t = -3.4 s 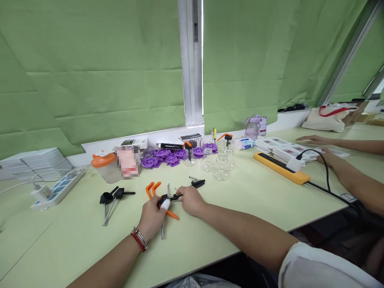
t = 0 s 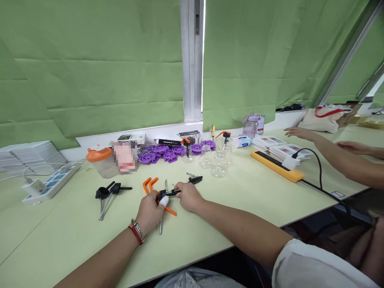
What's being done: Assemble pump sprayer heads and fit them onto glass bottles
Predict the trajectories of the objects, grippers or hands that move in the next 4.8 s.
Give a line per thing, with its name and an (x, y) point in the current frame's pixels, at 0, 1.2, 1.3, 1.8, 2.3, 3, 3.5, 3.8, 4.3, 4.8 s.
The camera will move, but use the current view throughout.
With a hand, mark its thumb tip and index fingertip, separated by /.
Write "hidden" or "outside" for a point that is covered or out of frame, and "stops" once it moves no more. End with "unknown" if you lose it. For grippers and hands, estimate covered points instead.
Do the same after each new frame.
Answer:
black plastic pump tube: (176, 192) (184, 194) (188, 192) (194, 189) stops
left hand: (166, 197)/(162, 202) (161, 199)/(157, 206) (159, 199)/(155, 206) (173, 198)/(175, 192) (186, 197)/(188, 197) (182, 197)/(186, 200) (184, 178)/(187, 179) (186, 177)/(190, 178) (187, 175)/(192, 176) (184, 171)/(188, 173)
right hand: (179, 196)/(175, 192) (185, 197)/(183, 196) (188, 195)/(186, 194) (192, 194)/(190, 192) (193, 194)/(191, 192) (196, 192)/(191, 186) (198, 176)/(192, 174) (197, 178)/(190, 177) stops

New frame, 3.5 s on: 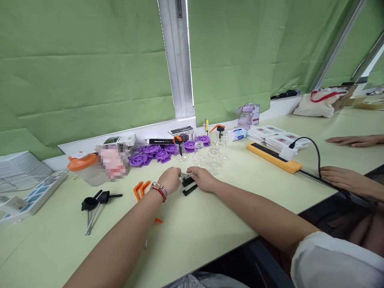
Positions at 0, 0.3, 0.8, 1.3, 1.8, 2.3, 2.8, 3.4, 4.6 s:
black pump head with metal spout: (148, 205) (148, 205) (148, 205) (148, 205) (148, 205) (148, 205) (148, 205) (152, 210) (153, 226)
orange trigger lever: (158, 221) (158, 221) (158, 221) (158, 221) (158, 221) (158, 221) (158, 221) (143, 239) (139, 227)
thin metal rod: hidden hidden hidden hidden hidden hidden hidden (164, 213) (162, 188)
left hand: (177, 180)/(180, 180) (179, 178)/(184, 179) (180, 176)/(186, 176) (177, 172)/(182, 173) (175, 173)/(179, 169) (178, 174)/(185, 172) (146, 190)/(143, 195) (152, 217)/(152, 214) (153, 231)/(163, 222)
right hand: (192, 175)/(185, 174) (191, 178)/(184, 177) (191, 178)/(185, 178) (190, 178)/(185, 179) (193, 175)/(186, 173) (193, 173)/(187, 171) (193, 176)/(187, 173) (169, 215)/(174, 219) (160, 181)/(162, 186)

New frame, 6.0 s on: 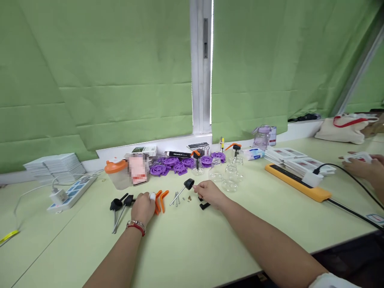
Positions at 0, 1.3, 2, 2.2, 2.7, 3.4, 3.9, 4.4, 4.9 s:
black pump head with metal spout: (189, 184) (131, 203) stops
clear glass bottle: (197, 167) (197, 170) (188, 249) (172, 247) (169, 253) (165, 248) (164, 245) stops
black pump head with orange lever: (197, 154) (196, 156) (188, 205) (169, 209) (167, 209) (165, 207) stops
black plastic pump tube: (197, 164) (197, 166) (186, 244) (171, 239) (169, 245) (165, 242) (165, 241) stops
left hand: (152, 194)/(152, 198) (131, 209)/(129, 201) (188, 229)/(186, 193) (182, 221)/(180, 200) (174, 212)/(178, 208) (171, 209)/(172, 207) (172, 208)/(173, 206) stops
right hand: (193, 186)/(195, 193) (196, 160)/(194, 152) (183, 218)/(180, 196) (192, 195)/(189, 189) (195, 187)/(199, 202) (194, 191)/(197, 200) (192, 196)/(195, 201) (193, 192)/(196, 203) (193, 196)/(196, 199)

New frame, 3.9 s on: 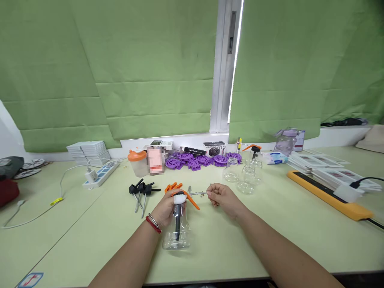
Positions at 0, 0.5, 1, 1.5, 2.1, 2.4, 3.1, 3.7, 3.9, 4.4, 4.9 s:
clear glass bottle: (177, 230) (177, 229) (176, 228) (177, 216) (176, 217) (176, 217) (201, 215) (201, 211) (199, 204) (199, 206) (225, 200)
black pump head with orange lever: (179, 197) (179, 197) (179, 195) (170, 191) (170, 191) (170, 191) (180, 201) (178, 201) (175, 199) (176, 200) (169, 194)
black plastic pump tube: (178, 226) (178, 226) (177, 225) (176, 214) (175, 215) (175, 214) (200, 213) (197, 207) (197, 204) (198, 205) (188, 194)
left hand: (186, 197)/(188, 196) (186, 198)/(187, 197) (185, 196)/(186, 195) (176, 186)/(177, 188) (176, 187)/(177, 188) (176, 186)/(176, 188) (185, 190)/(183, 199) (181, 185)/(180, 199) (178, 183)/(177, 198) (177, 183)/(177, 198) (169, 181)/(167, 194)
right hand: (206, 190)/(209, 195) (207, 187)/(209, 198) (207, 190)/(209, 194) (208, 198)/(205, 202) (206, 196)/(204, 200) (204, 197)/(200, 200) (210, 199)/(204, 209) (208, 207)/(200, 196) (205, 216)/(203, 189) (207, 214)/(204, 190) (235, 214)/(230, 194)

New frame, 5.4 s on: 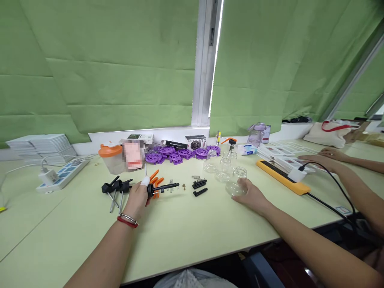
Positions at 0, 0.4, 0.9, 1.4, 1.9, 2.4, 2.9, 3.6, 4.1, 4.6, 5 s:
clear glass bottle: (236, 183) (228, 176) (230, 171) stops
black pump head with orange lever: (151, 190) (152, 190) (153, 191) (158, 195) (166, 196) stops
black plastic pump tube: (170, 186) (172, 186) (174, 187) (174, 195) (180, 196) (180, 195) stops
left hand: (151, 177)/(148, 190) (153, 177)/(151, 190) (154, 178)/(152, 191) (157, 179)/(161, 194) (172, 196)/(168, 193) (172, 197)/(170, 197) stops
right hand: (233, 196)/(238, 181) (225, 187)/(232, 172) (225, 179)/(242, 165) (184, 198)/(170, 192) (185, 196)/(182, 199) (184, 196)/(179, 191) stops

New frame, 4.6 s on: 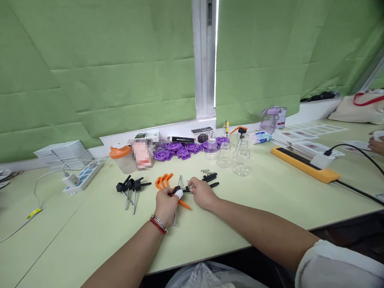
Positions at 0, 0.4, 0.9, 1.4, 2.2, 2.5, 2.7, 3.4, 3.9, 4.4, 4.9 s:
black pump head with orange lever: (177, 191) (177, 190) (171, 191) (170, 190) stops
black plastic pump tube: (188, 189) (188, 189) (195, 189) (213, 192) (212, 186) stops
small metal spring: hidden hidden hidden hidden hidden (204, 193) (203, 193) (202, 190) (200, 185) (205, 171) (206, 170)
left hand: (181, 192)/(179, 192) (181, 192)/(178, 193) (174, 191)/(171, 194) (179, 195)/(182, 191) (199, 189)/(204, 188) (208, 191)/(209, 189) (206, 190)/(208, 189) (202, 189)/(203, 187) (199, 183)/(201, 182) (202, 173)/(205, 171) (201, 173)/(205, 171)
right hand: (193, 191)/(189, 187) (193, 191)/(189, 187) (197, 189)/(196, 191) (215, 191)/(213, 193) (212, 187)/(210, 187) (209, 188)/(207, 190) (209, 187)/(207, 189) (214, 181)/(214, 185) (212, 190)/(211, 188) (215, 173)/(211, 172) (214, 175)/(210, 176)

